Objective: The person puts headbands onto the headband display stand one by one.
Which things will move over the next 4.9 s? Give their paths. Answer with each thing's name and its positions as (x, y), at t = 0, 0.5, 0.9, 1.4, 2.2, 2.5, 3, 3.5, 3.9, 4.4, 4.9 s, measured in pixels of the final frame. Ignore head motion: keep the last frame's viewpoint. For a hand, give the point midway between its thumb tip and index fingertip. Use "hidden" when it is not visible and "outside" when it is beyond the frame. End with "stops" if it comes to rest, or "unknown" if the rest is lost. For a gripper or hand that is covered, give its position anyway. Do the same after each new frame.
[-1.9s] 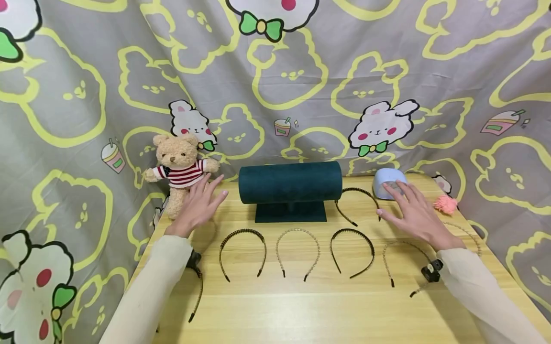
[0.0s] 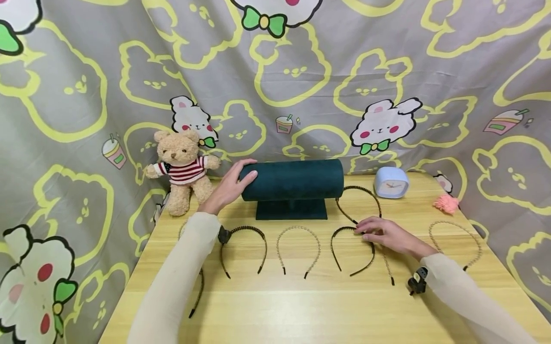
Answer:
black toothed headband with rhinestones: (353, 249) (353, 250) (355, 248) (357, 247) (361, 232) (363, 218) (361, 195) (353, 184) (348, 180) (344, 178) (343, 177)
right hand: (360, 236) (360, 235) (363, 233) (368, 231) (376, 219) (378, 208) (376, 187) (365, 173) (357, 168) (350, 163) (347, 162)

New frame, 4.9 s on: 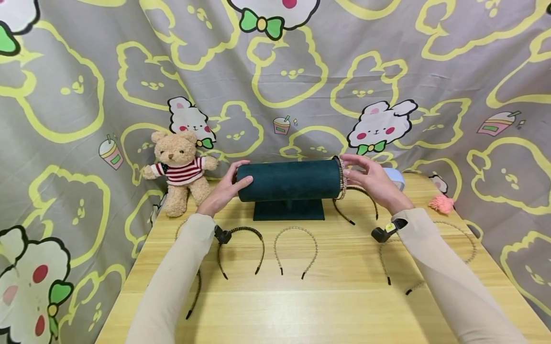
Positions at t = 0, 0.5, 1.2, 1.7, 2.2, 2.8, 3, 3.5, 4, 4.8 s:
black toothed headband with rhinestones: (340, 178) (339, 178) (338, 179) (331, 179) (321, 180) (309, 181) (307, 181) (299, 182) (289, 182) (288, 182)
right hand: (344, 162) (341, 164) (339, 171) (332, 171) (320, 172) (308, 173) (306, 174) (296, 174) (287, 175) (300, 179)

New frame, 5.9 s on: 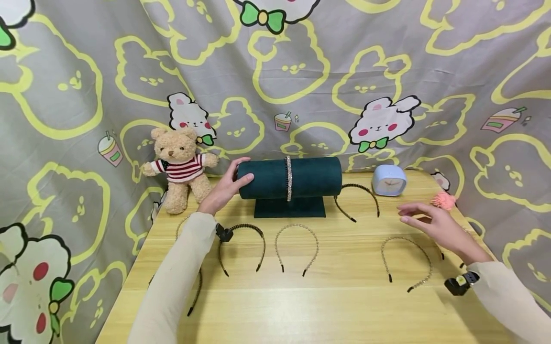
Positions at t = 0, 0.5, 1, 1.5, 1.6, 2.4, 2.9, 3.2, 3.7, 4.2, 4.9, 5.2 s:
thin pale beaded headband: (406, 262) (406, 262) (406, 262) (407, 263) (407, 263) (397, 254) (392, 245) (389, 239) (385, 228) (372, 204) (359, 186) (350, 181)
right hand: (403, 214) (410, 233) (406, 238) (406, 239) (406, 239) (408, 236) (408, 227) (406, 221) (398, 217) (387, 197) (369, 177) (358, 171)

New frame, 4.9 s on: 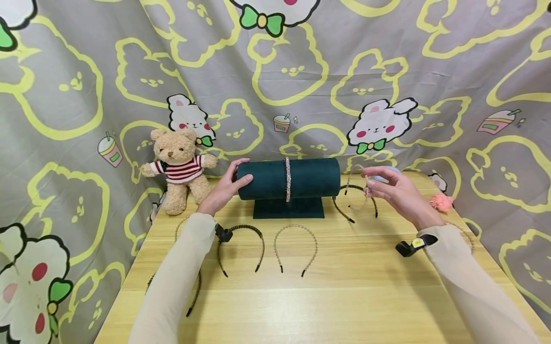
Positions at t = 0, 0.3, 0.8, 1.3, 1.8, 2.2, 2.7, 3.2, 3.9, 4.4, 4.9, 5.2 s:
thin pale beaded headband: (357, 186) (348, 182) (342, 179) (340, 177) (338, 178) (336, 178) (332, 178) (325, 178) (315, 179) (308, 179) (302, 179) (300, 179)
right hand: (367, 177) (357, 172) (347, 165) (341, 162) (341, 163) (340, 164) (334, 165) (325, 166) (313, 167) (308, 168) (302, 168) (299, 168)

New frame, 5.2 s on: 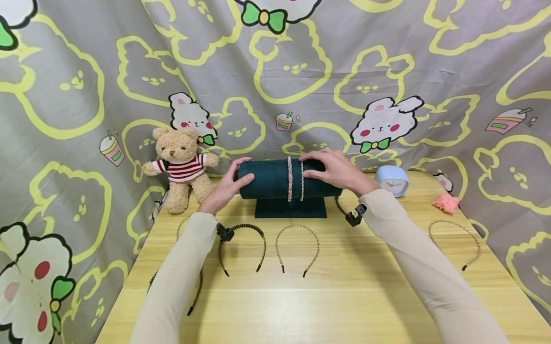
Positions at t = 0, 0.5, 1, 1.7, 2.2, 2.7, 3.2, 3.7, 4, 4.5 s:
dark brown toothed headband: (357, 203) (357, 203) (357, 203) (357, 203) (357, 203) (358, 203) (359, 208) (363, 221) (366, 227) (367, 230)
right hand: (302, 168) (300, 167) (321, 163) (349, 177) (347, 201) (344, 213) (346, 220) (353, 235) (360, 245) (360, 237)

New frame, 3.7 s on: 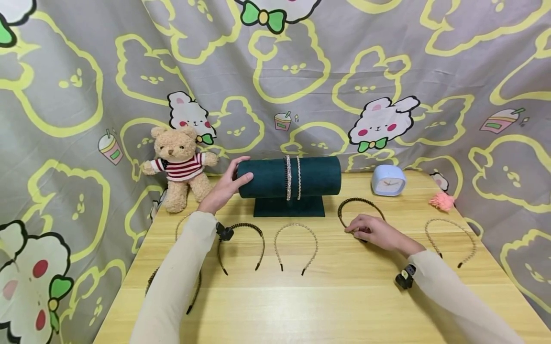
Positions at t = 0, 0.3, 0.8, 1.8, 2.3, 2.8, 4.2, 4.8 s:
dark brown toothed headband: (361, 219) (364, 225) (365, 228) (367, 227) (367, 231) (360, 233) (370, 241) (368, 238)
right hand: (351, 234) (358, 243) (358, 235) (358, 205) (360, 211) (361, 214) (378, 220) (381, 218)

